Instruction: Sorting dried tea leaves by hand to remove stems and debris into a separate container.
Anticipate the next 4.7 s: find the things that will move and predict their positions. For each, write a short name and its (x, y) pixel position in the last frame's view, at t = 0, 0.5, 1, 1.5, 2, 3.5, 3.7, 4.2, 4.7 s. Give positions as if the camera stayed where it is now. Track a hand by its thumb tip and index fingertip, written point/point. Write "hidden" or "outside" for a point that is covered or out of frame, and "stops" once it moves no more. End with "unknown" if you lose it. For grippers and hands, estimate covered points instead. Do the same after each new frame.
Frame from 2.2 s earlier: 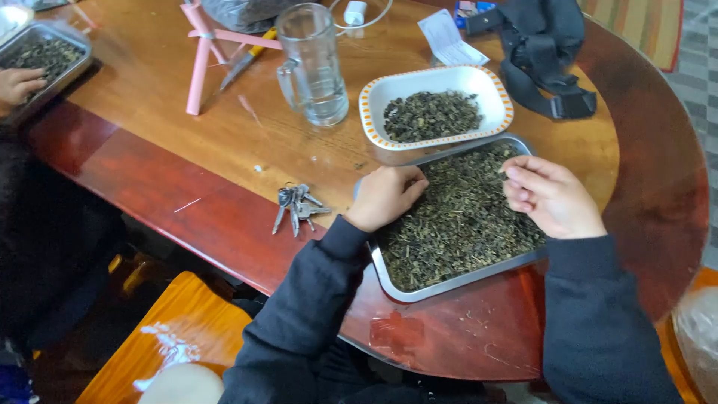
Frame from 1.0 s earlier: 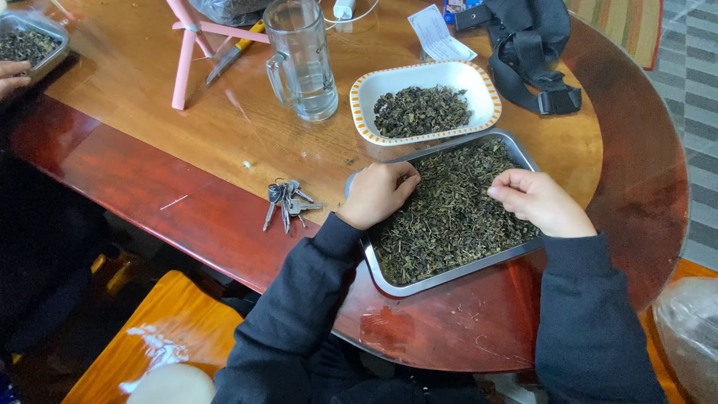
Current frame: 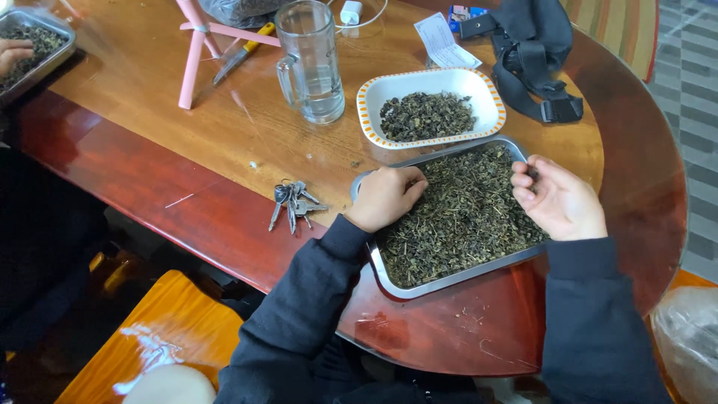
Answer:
left hand: (423, 182)/(422, 185) (425, 182)/(425, 184) (403, 149)/(409, 148) (434, 117)/(432, 109) (475, 172)/(480, 163) (422, 184)/(438, 175) (447, 196)/(459, 185) (436, 181)/(439, 176) (427, 171)/(428, 170)
right hand: (534, 164)/(534, 163) (517, 49)/(493, 57) (513, 160)/(511, 153) (499, 165)/(499, 155) (483, 163)/(488, 152) (495, 193)/(486, 185) (481, 205)/(474, 198) (491, 213)/(491, 211) (467, 194)/(461, 192)

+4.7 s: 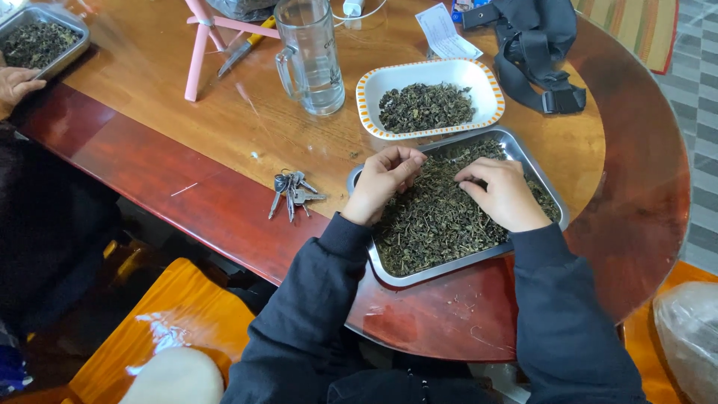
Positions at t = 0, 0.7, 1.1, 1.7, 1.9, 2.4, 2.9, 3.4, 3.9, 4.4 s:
left hand: (420, 160)/(422, 159) (412, 155)/(415, 157) (413, 157)/(416, 159) (408, 155)/(415, 154) (412, 158)/(419, 159) (428, 173)/(434, 174) (422, 190)/(418, 189) (418, 173)/(422, 167) (409, 165)/(412, 162) (403, 163)/(407, 161)
right hand: (461, 183)/(455, 181) (474, 208)/(465, 213) (463, 225)/(463, 222) (497, 175)/(491, 160) (460, 199)/(456, 192) (480, 181)/(481, 176) (515, 166)/(512, 159) (488, 156)/(486, 150) (479, 163)/(478, 159) (472, 163)/(469, 156)

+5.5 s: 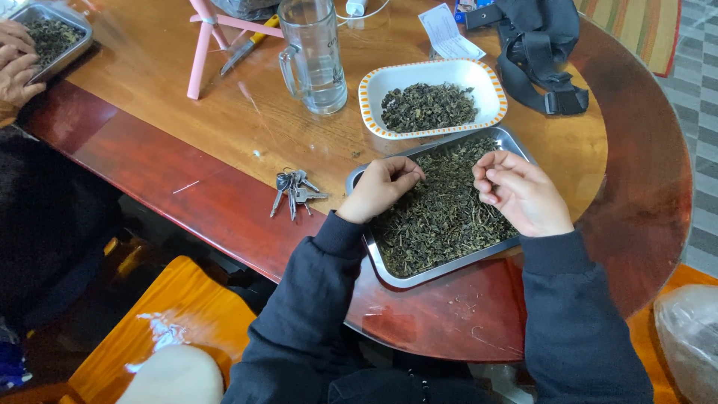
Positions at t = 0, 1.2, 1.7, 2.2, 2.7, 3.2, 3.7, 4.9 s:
left hand: (417, 175)/(422, 175) (417, 181)/(408, 194) (413, 215)/(409, 209) (400, 149)/(419, 165) (381, 136)/(401, 148) (399, 157)/(402, 158) (408, 185)/(408, 182) (383, 136)/(389, 156)
right hand: (487, 176)/(480, 163) (454, 188)/(453, 188) (472, 172)/(471, 170) (462, 186)/(452, 175) (419, 207)/(414, 202) (439, 196)/(434, 190) (471, 174)/(468, 168) (400, 223)/(390, 215)

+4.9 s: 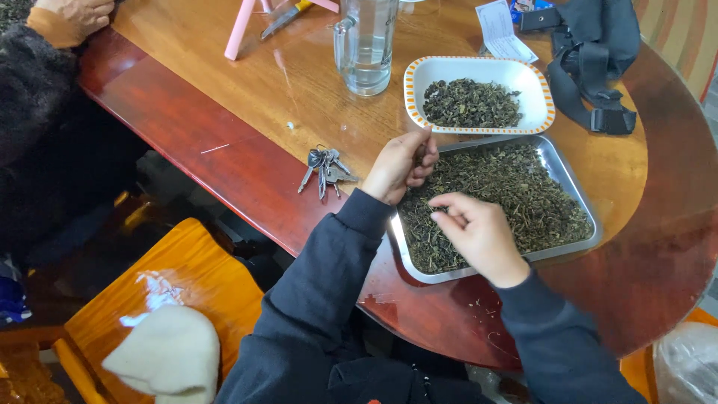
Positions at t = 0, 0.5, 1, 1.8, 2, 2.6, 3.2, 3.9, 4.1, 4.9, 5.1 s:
left hand: (431, 127)/(435, 149) (453, 160)/(455, 173) (437, 247)/(451, 240) (435, 152)/(448, 154) (471, 186)/(472, 186) (464, 197)/(465, 190) (439, 155)/(442, 151) (446, 165)/(461, 166) (473, 232)/(482, 233) (468, 226)/(469, 227) (470, 205)/(467, 207)
right hand: (437, 219)/(428, 209) (467, 203)/(464, 196) (522, 181)/(519, 172) (534, 174)/(524, 165) (533, 175)/(523, 166) (530, 177)/(521, 170) (448, 244)/(439, 244) (468, 224)/(460, 223) (495, 198)/(493, 192) (591, 172)/(582, 173) (624, 179)/(612, 174)

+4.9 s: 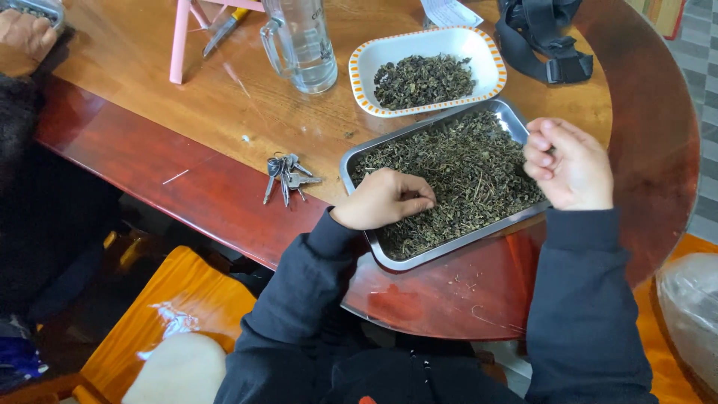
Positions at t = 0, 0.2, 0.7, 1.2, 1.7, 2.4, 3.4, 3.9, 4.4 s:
metal tray of dried tea leaves: (450, 183) (450, 183) (449, 183) (442, 175) (435, 176) stops
left hand: (432, 205)/(433, 205) (428, 183)/(427, 186) (424, 189)/(413, 188) (413, 162)/(399, 173) (409, 150)/(411, 161) (453, 195)/(458, 181) (410, 131)/(424, 144) (452, 181)/(459, 181) (431, 148)/(440, 155)
right hand: (541, 127)/(533, 130) (582, 127)/(570, 124) (550, 158)/(545, 171) (541, 150)/(540, 169) (482, 169)/(478, 165) (519, 135)/(514, 130) (486, 167)/(494, 170) (511, 149)/(515, 159) (540, 126)/(538, 132)

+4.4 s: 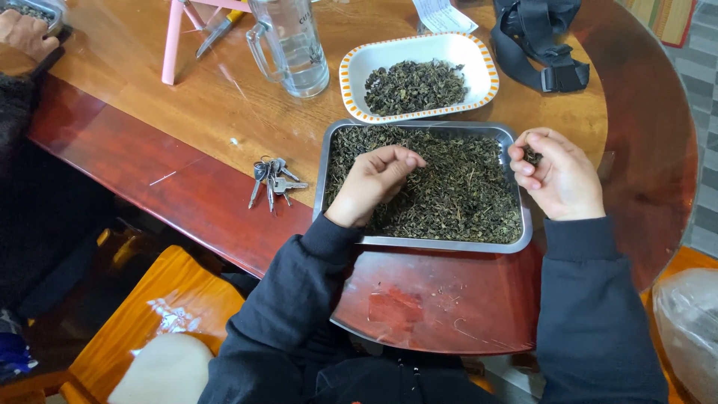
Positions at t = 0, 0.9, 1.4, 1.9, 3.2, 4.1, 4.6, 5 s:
left hand: (414, 159)/(423, 166) (406, 152)/(414, 160) (393, 145)/(405, 144) (379, 18)/(385, 31) (466, 223)/(476, 193) (431, 195)/(438, 188) (430, 169)/(430, 161) (421, 166)/(422, 159)
right hand: (527, 139)/(524, 145) (490, 88)/(491, 86) (503, 86)/(495, 75) (541, 131)/(537, 127) (489, 222)/(483, 165) (478, 164)/(473, 149) (454, 221)/(443, 194) (485, 169)/(479, 163)

